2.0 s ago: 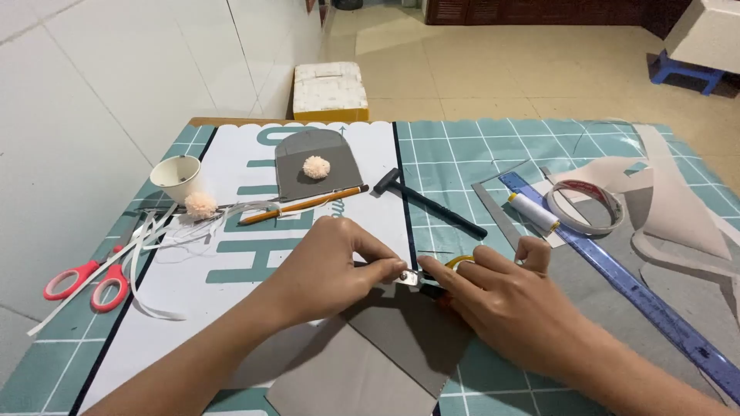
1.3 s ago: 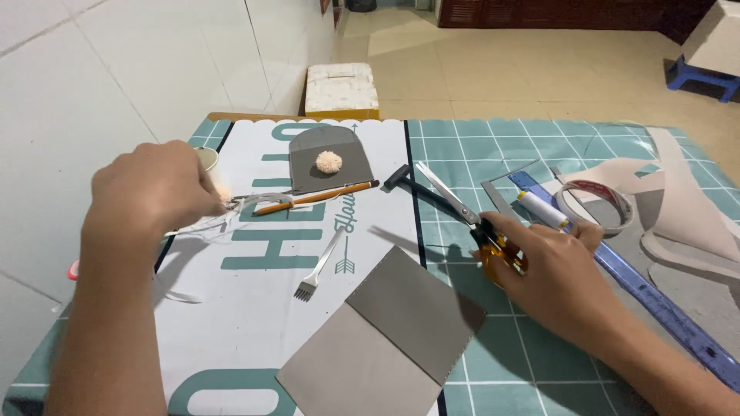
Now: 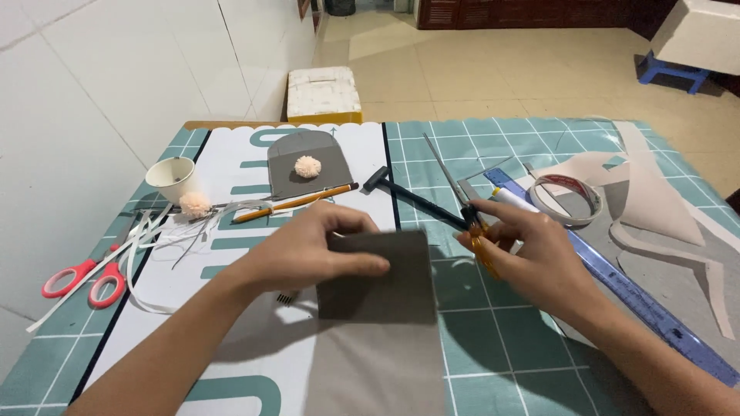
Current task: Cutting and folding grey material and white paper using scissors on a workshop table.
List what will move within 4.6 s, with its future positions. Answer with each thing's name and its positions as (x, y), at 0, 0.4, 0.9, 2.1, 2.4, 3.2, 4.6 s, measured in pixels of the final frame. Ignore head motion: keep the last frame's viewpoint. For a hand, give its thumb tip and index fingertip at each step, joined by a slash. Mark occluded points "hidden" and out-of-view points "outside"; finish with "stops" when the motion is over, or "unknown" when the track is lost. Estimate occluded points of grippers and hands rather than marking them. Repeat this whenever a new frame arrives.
orange-handled scissors: (467, 209) (463, 219) (449, 239) (455, 239) (453, 244) (452, 237) (475, 206)
two-tone grey rectangular material piece: (377, 325) (412, 294) (415, 317) (396, 298) (390, 292) (411, 298) (434, 338)
left hand: (387, 264)/(375, 263) (374, 215)/(392, 203) (409, 265)/(408, 263) (376, 225)/(368, 243) (368, 218)/(373, 230) (395, 225)/(359, 260) (385, 321)/(385, 309)
right hand: (466, 240)/(465, 199) (459, 245)/(437, 213) (441, 277)/(423, 228) (453, 273)/(431, 235) (453, 283)/(427, 240) (447, 272)/(429, 238) (470, 241)/(458, 208)

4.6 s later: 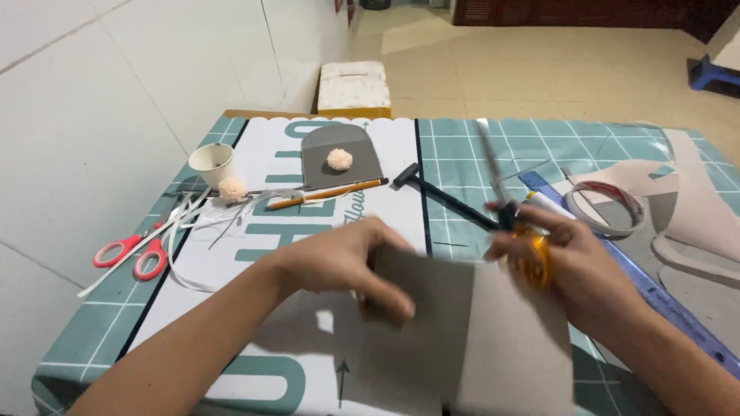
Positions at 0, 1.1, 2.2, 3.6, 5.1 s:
orange-handled scissors: (506, 209) (526, 207) (532, 199) (479, 252) (485, 243)
two-tone grey rectangular material piece: (460, 337) (423, 208) (416, 234) (352, 150) (354, 152)
left hand: (412, 317)/(411, 305) (417, 235)/(416, 204) (284, 111)/(370, 134) (331, 139)/(329, 119) (333, 143)/(331, 126)
right hand: (499, 244)/(488, 210) (491, 247)/(495, 213) (510, 232)/(502, 218) (470, 282)/(451, 245) (470, 273)/(458, 243)

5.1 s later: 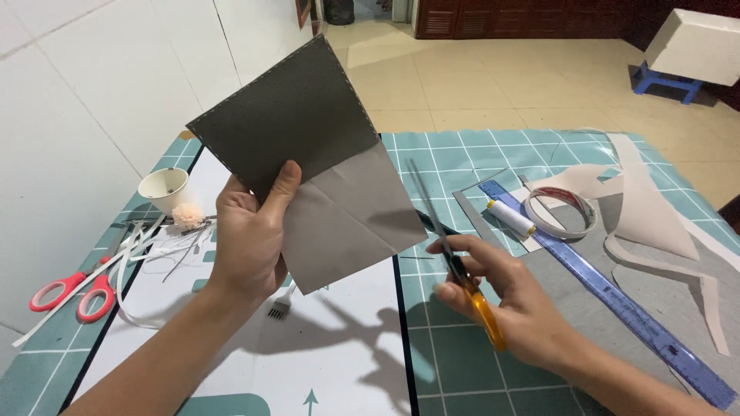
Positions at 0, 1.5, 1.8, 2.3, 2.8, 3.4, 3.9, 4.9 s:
orange-handled scissors: (452, 257) (483, 226) (494, 219) (471, 236) (459, 271) (458, 276) stops
two-tone grey rectangular material piece: (316, 172) (390, 236) (406, 265) (360, 209) (354, 210) (350, 206) (332, 198) (334, 197)
left hand: (292, 164)/(291, 147) (349, 216)/(362, 196) (377, 263)/(400, 249) (341, 198)/(343, 224) (337, 201)/(333, 233) (355, 211)/(341, 215) (345, 203)/(316, 179) (358, 211)/(330, 183)
right hand: (438, 288)/(427, 257) (477, 245)/(449, 233) (494, 242)/(467, 223) (450, 271)/(443, 244) (440, 299)/(424, 275) (433, 299)/(422, 272) (439, 301)/(445, 297) (430, 299)/(418, 270)

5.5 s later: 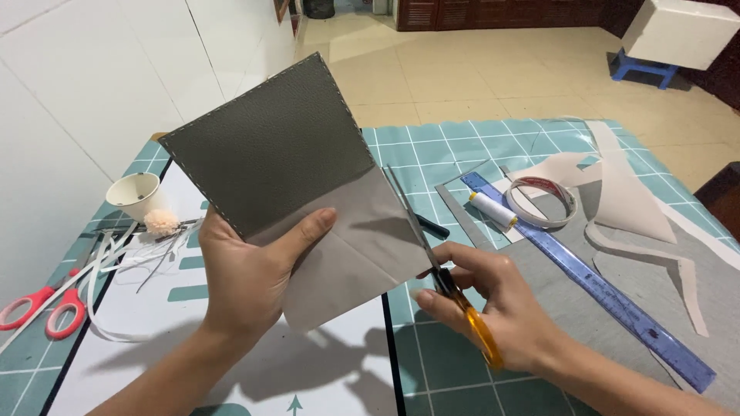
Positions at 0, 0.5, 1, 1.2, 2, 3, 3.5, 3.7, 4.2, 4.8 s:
two-tone grey rectangular material piece: (306, 196) (312, 203) (310, 204) (310, 204) (329, 213) (339, 223) (353, 235) (357, 236) (354, 237) (361, 241)
left hand: (331, 209)/(301, 183) (336, 210)/(311, 186) (336, 211)/(304, 184) (335, 211)/(305, 185) (349, 223)/(322, 195) (353, 228)/(321, 189) (344, 221)/(340, 217) (350, 227)/(343, 211) (349, 225)/(341, 209) (353, 229)/(341, 233)
right hand: (413, 295)/(420, 292) (412, 297)/(404, 280) (412, 296)/(406, 281) (413, 294)/(409, 279) (418, 297)/(411, 285) (419, 297)/(409, 267) (432, 298)/(416, 285) (424, 304)/(417, 283) (419, 300)/(413, 273) (423, 304)/(422, 283)

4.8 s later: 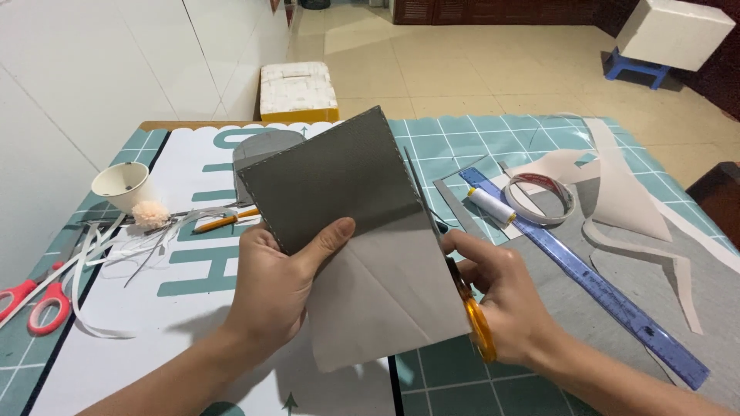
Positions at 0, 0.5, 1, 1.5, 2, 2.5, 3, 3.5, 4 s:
two-tone grey rectangular material piece: (360, 237) (364, 240) (364, 242) (363, 242) (371, 252) (376, 258) (376, 258) (372, 260) (381, 271)
left hand: (352, 224)/(339, 228) (355, 224)/(340, 241) (359, 227)/(286, 257) (359, 226)/(321, 253) (338, 214)/(341, 193) (347, 222)/(347, 200) (347, 221)/(346, 201) (345, 220)/(344, 203) (355, 230)/(355, 220)
right hand: (423, 302)/(422, 280) (426, 295)/(425, 276) (423, 295)/(414, 264) (422, 292)/(416, 256) (427, 298)/(423, 276) (428, 288)/(426, 275) (427, 285)/(427, 266) (433, 282)/(425, 266) (440, 286)/(446, 268)

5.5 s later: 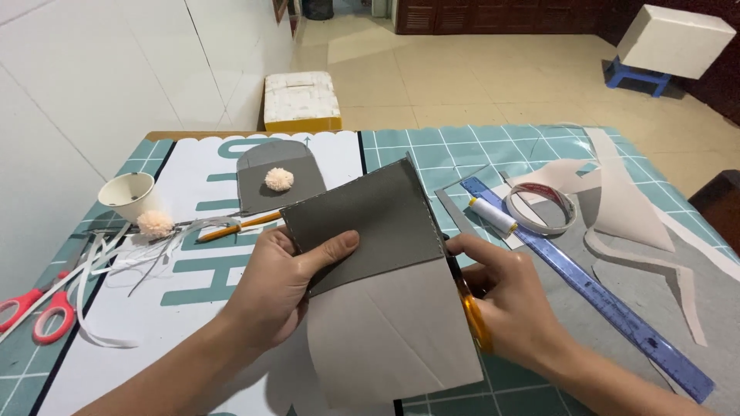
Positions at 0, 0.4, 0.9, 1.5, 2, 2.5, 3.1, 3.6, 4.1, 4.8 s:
orange-handled scissors: (452, 260) (454, 257) (454, 257) (450, 256) (462, 231) (408, 286) (397, 288) (422, 247) (458, 228) (467, 215)
two-tone grey rectangular material piece: (379, 278) (387, 285) (386, 288) (384, 286) (340, 324) (365, 353) stops
left hand: (355, 237)/(359, 223) (364, 242)/(369, 232) (367, 245)/(368, 236) (366, 244)/(355, 237) (357, 290)/(339, 281) (317, 272)/(363, 236) (363, 267)/(367, 279) (181, 172)/(180, 197) (215, 207)/(197, 221) (407, 362)/(435, 299)
right hand: (423, 293)/(432, 272) (440, 298)/(447, 278) (435, 291)/(438, 266) (422, 293)/(433, 262) (458, 249)/(463, 238) (433, 305)/(416, 277) (413, 304)/(397, 268) (439, 278)/(434, 234) (437, 254)/(442, 217) (441, 248)/(469, 181)

